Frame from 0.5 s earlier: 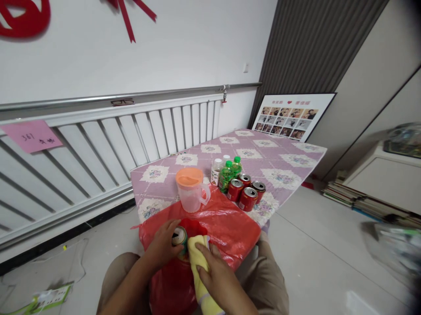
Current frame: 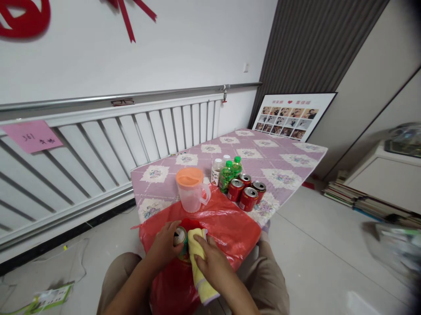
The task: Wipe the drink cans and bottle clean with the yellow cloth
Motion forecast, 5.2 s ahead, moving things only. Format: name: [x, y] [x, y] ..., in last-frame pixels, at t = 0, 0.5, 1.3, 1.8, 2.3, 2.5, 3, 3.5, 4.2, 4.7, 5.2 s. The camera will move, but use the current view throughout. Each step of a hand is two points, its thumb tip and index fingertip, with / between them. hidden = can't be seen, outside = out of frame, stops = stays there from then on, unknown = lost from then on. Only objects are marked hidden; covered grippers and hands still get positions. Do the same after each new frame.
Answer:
yellow cloth: [201, 264] [197, 249] [196, 275] [200, 267] [196, 245] [195, 244] [197, 267] [198, 258] [196, 272] [198, 261] [196, 264]
right hand: [200, 257]/[195, 235] [195, 243]/[191, 225] [199, 274]/[190, 248] [200, 260]/[194, 237] [195, 239]/[189, 221] [195, 239]/[188, 222] [197, 261]/[190, 239] [196, 251]/[191, 232] [196, 264]/[189, 243] [195, 251]/[191, 233] [195, 255]/[190, 236]

